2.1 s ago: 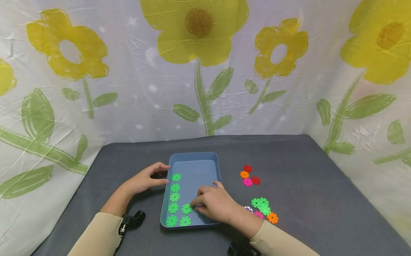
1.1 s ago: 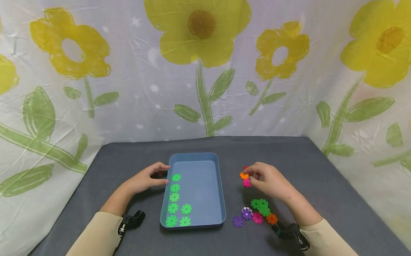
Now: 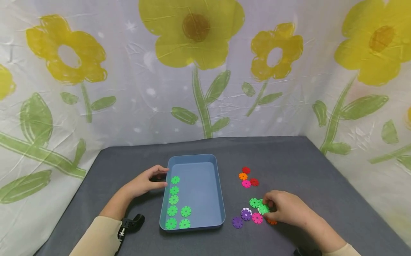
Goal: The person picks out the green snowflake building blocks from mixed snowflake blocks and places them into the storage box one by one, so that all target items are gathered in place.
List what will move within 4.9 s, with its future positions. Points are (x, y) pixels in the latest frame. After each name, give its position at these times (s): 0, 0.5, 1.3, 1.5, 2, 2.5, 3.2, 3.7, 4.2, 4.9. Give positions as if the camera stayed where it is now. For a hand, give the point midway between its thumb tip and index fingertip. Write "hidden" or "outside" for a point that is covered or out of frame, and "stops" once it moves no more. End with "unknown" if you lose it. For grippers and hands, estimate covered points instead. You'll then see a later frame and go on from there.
green snowflake block: (263, 209) (260, 190) (224, 172) (213, 173) (194, 184) (188, 198) stops
green snowflake block: (254, 203) (254, 203) (254, 203) (254, 203) (254, 203) (254, 203) (254, 203) (254, 203) (254, 203) (252, 194)
right hand: (258, 210) (254, 191) (218, 174) (208, 175) (189, 184) (182, 197) (193, 189) (224, 187) (248, 201) (247, 195)

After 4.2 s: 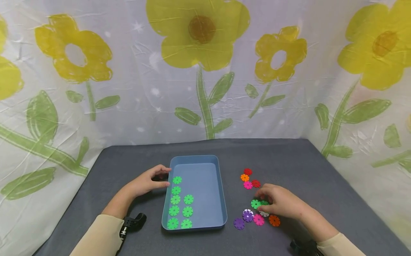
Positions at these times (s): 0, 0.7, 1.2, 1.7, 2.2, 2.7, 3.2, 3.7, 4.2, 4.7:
green snowflake block: (256, 204) (254, 195) (239, 177) (213, 168) (192, 181) (189, 188) stops
right hand: (250, 202) (249, 195) (234, 178) (208, 170) (188, 180) (184, 188) (200, 180) (231, 190) (257, 207) (258, 206)

